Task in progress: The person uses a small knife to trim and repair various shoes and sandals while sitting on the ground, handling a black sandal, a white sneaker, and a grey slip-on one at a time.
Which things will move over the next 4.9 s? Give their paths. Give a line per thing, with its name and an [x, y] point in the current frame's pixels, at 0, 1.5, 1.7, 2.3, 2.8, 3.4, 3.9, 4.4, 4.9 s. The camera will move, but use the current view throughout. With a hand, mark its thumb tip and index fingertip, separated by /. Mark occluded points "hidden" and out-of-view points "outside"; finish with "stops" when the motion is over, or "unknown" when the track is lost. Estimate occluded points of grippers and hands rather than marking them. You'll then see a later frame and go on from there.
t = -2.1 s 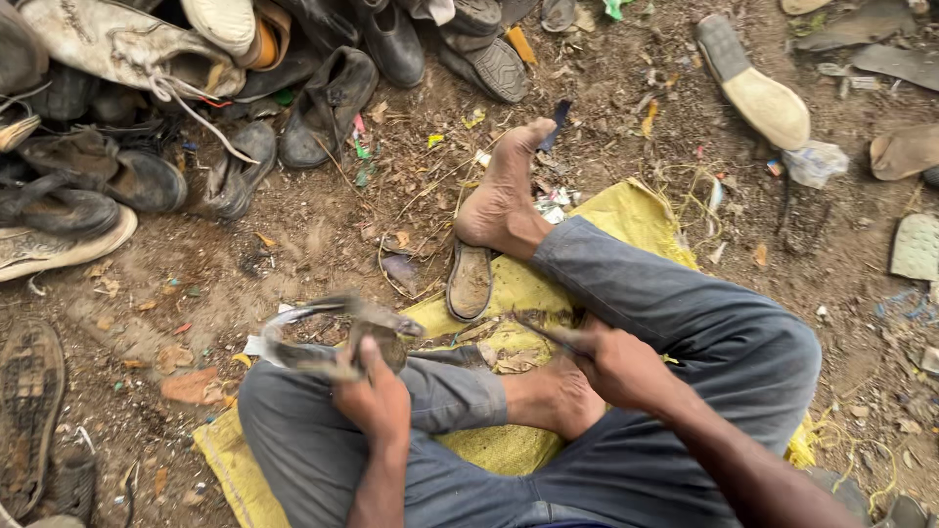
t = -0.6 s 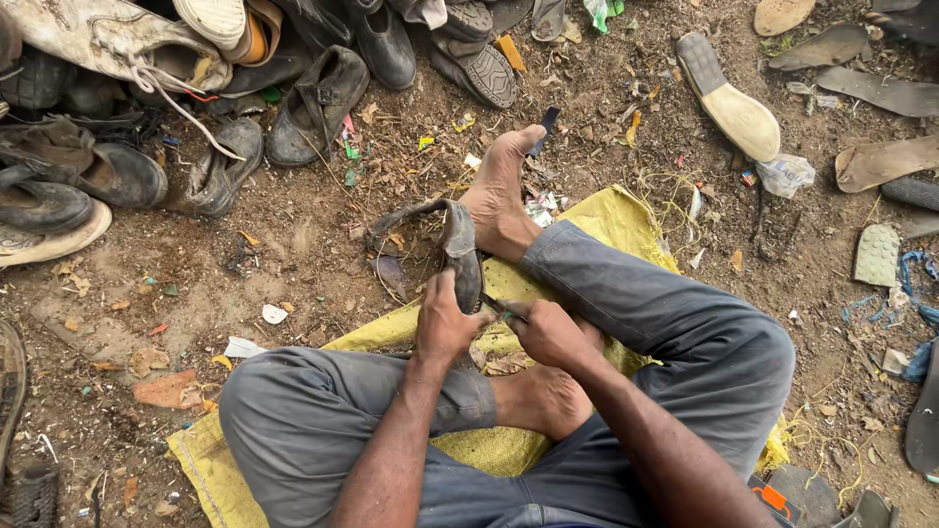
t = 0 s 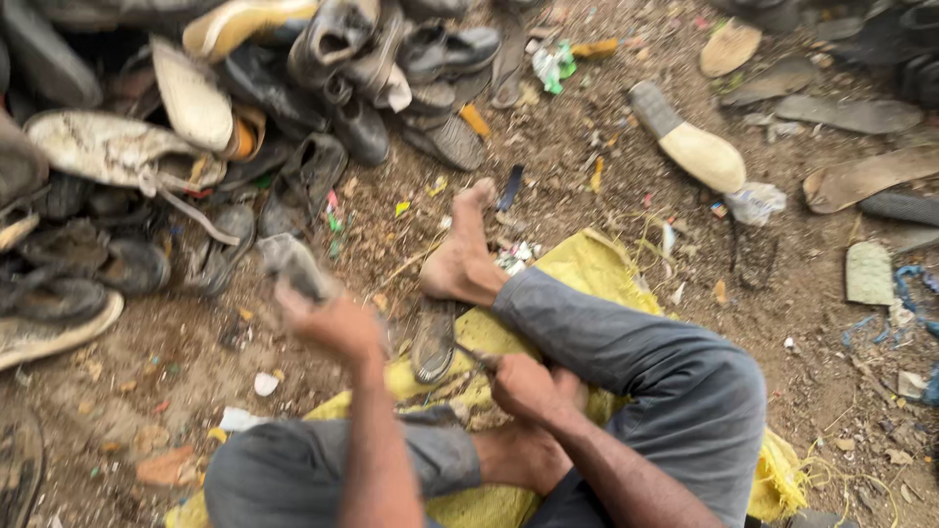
small knife with teal handle: [478, 359] [422, 352] [421, 353] [447, 335] [442, 348] [426, 347] [424, 355] [413, 363] [411, 369]
small dusty grey shoe: [217, 252] [181, 251] [173, 255] [379, 328] [397, 317] stops
left hand: [351, 274]/[314, 270] [203, 268]/[168, 262] [202, 272]/[173, 271] [383, 355]/[375, 355] [396, 336]/[389, 326] [398, 336]/[381, 329] [390, 334]/[377, 333] [394, 336]/[377, 332] [398, 337]/[379, 329]
right hand: [496, 373]/[479, 360] [426, 365]/[444, 366] [428, 367]/[446, 368] [452, 347]/[454, 362] [455, 363]/[462, 357] [448, 374]/[448, 362] [427, 363]/[434, 358] [420, 376]/[417, 391] [409, 374]/[414, 382]

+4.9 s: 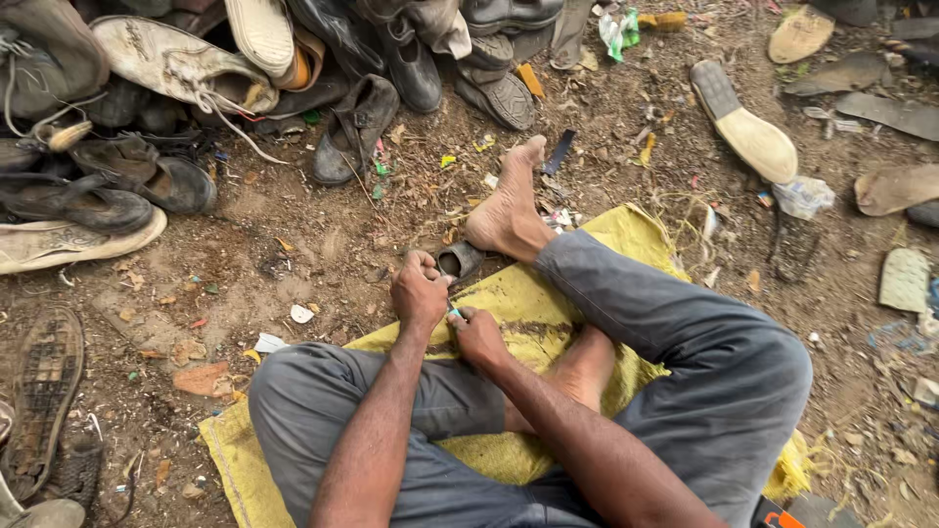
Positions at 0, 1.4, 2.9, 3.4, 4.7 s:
small knife with teal handle: [453, 312] [477, 338] [495, 337] [506, 319] [469, 328]
small dusty grey shoe: [452, 264] [454, 257] [472, 251] [458, 260] [446, 265]
left hand: [446, 279]/[430, 268] [477, 276]/[471, 270] [482, 261]/[475, 253] [486, 300]/[485, 270] [474, 290]/[464, 271]
right hand: [451, 317]/[454, 326] [479, 353]/[483, 348] [492, 356]/[494, 381] [502, 333]/[511, 342] [463, 336]/[458, 347]

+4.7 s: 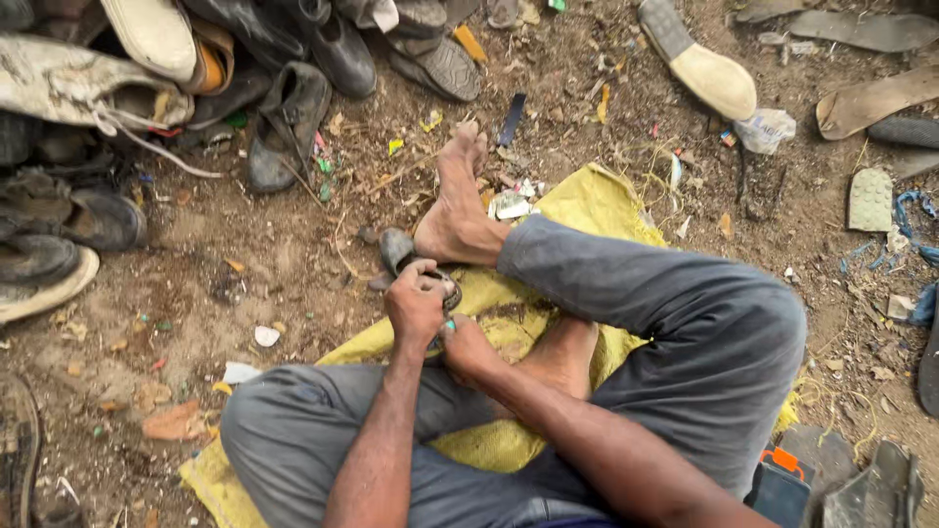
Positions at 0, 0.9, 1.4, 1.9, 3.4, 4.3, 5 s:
small knife with teal handle: [449, 323] [467, 296] [457, 311] [439, 324] [463, 309] [432, 356] [431, 358]
small dusty grey shoe: [414, 264] [398, 302] [396, 305] [409, 281] [407, 284] [401, 283] [395, 271]
left hand: [447, 285]/[434, 267] [450, 275]/[443, 288] [438, 269]/[434, 278] [418, 263]/[417, 273] [377, 261]/[386, 262] [365, 260]/[373, 255] [439, 322]/[385, 266]
right hand: [444, 332]/[441, 344] [464, 306]/[477, 311] [456, 327]/[467, 331] [443, 333]/[449, 337] [472, 329]/[479, 344] [426, 366]/[442, 389] [429, 372]/[439, 378]

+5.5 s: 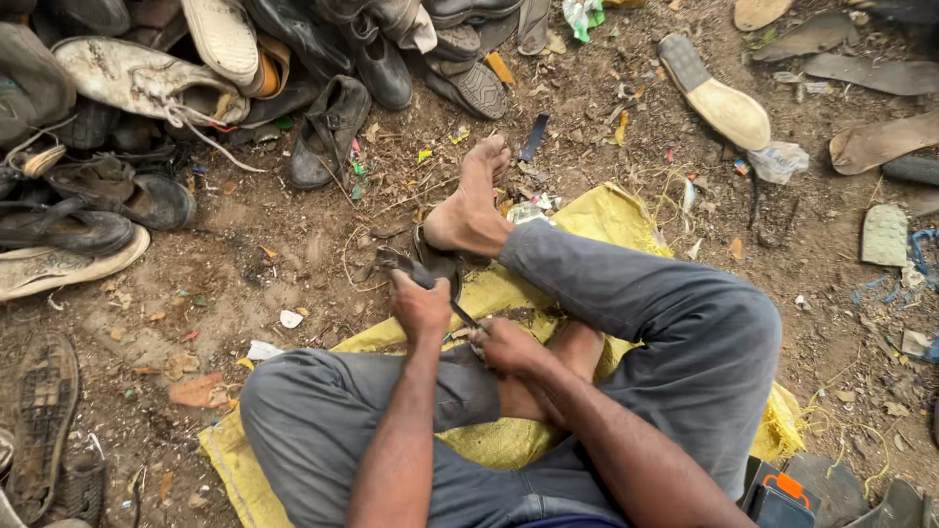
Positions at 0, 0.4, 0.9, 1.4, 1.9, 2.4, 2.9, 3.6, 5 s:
small knife with teal handle: [468, 320] [448, 312] [483, 334] [441, 283] [452, 310] [465, 340] [557, 249] [579, 215] [460, 268]
small dusty grey shoe: [420, 270] [412, 275] [396, 266] [399, 274] [363, 287] [379, 217] hidden hidden hidden
small dark shoe sole: hidden hidden [429, 267] [429, 267] [429, 267] [429, 267] [452, 256] [453, 246] hidden
left hand: [440, 279]/[410, 271] [430, 284]/[405, 283] [401, 298]/[381, 284] [419, 284]/[397, 291] [385, 289]/[365, 300] [418, 220]/[416, 211] [498, 298]/[489, 290] [450, 249]/[416, 254] [302, 163]/[302, 167]
right hand: [473, 337]/[483, 351] [440, 324]/[445, 339] [486, 349]/[484, 334] [442, 291]/[434, 272] [479, 320]/[478, 321] [495, 358]/[481, 340] [566, 270]/[563, 247] [581, 234]/[582, 213] [469, 287]/[468, 265]

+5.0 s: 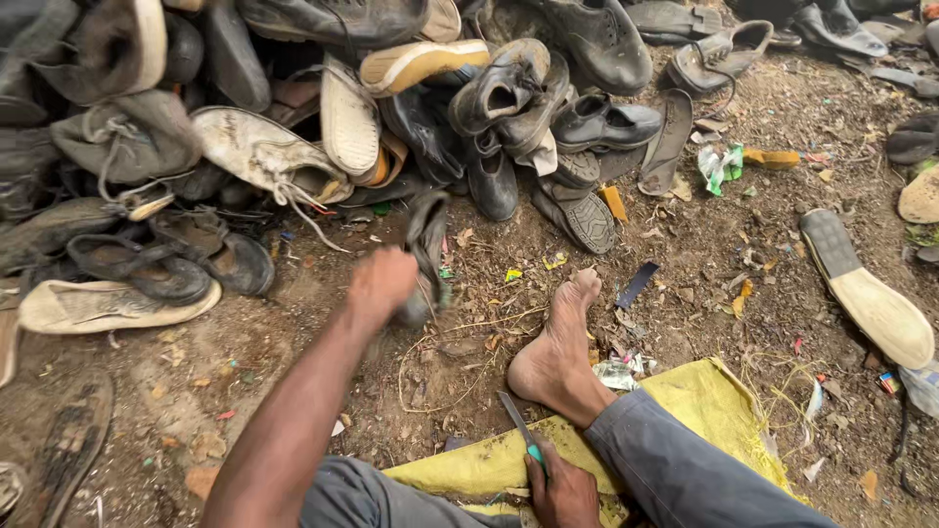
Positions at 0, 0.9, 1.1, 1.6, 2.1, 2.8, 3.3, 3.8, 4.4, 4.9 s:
small knife with teal handle: [524, 433] [546, 444] [535, 453] [478, 417] [491, 455] [519, 460] [515, 445] [483, 453] outside outside
dusty black leather shoe: [423, 257] [474, 395] [468, 383] [468, 381] [474, 389] [472, 397] [486, 404] [478, 404] [481, 412] [486, 436]
left hand: [393, 278]/[391, 280] [477, 448]/[475, 442] [473, 417]/[470, 420] [465, 422]/[463, 418] [469, 422]/[465, 415] [499, 461]/[494, 453] [489, 440]/[480, 442] [480, 442]/[459, 441] [494, 453]/[482, 453] [517, 481]/[507, 466]
right hand: [529, 461]/[532, 431] [556, 486]/[557, 454] [543, 485]/[542, 452] [495, 469]/[490, 424] [496, 489]/[498, 455] [515, 467]/[512, 444] [513, 442]/[511, 447] [485, 466]/[483, 465] outside/[486, 522] outside

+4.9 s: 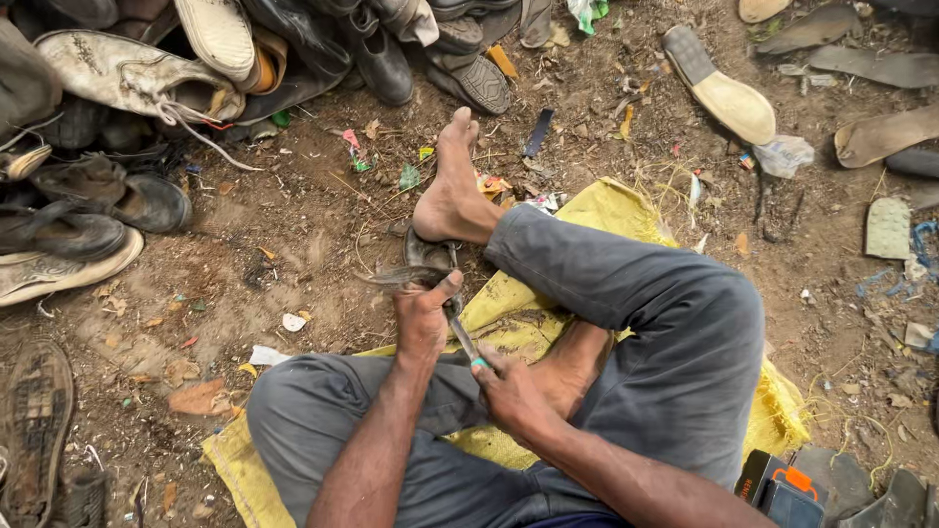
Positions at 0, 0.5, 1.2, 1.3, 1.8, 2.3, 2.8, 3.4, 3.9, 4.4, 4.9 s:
small knife with teal handle: [467, 343] [490, 328] [520, 316] [522, 308] [515, 295] [517, 317] [490, 276] [470, 345] [498, 286] [479, 307] [462, 319]
dusty black leather shoe: [425, 264] [459, 251] [503, 242] [504, 239] [511, 228] [492, 244] [444, 252] [430, 253] [445, 252] [445, 256] [448, 248]
left hand: [452, 276]/[443, 270] [478, 303]/[478, 290] [534, 269]/[530, 260] [536, 267]/[530, 256] [532, 239]/[530, 233] [514, 301]/[508, 293] [476, 249]/[465, 251] [458, 232]/[444, 247] [466, 266]/[452, 258] [460, 259]/[454, 257] [450, 251]/[437, 251]
right hand: [476, 373]/[475, 370] [488, 327]/[483, 331] [521, 324]/[523, 328] [524, 318]/[523, 320] [500, 294]/[499, 316] [515, 318]/[513, 327] [487, 289]/[489, 289] [473, 354]/[475, 351] [514, 306]/[507, 294] [482, 316]/[483, 317] [473, 334]/[473, 339]

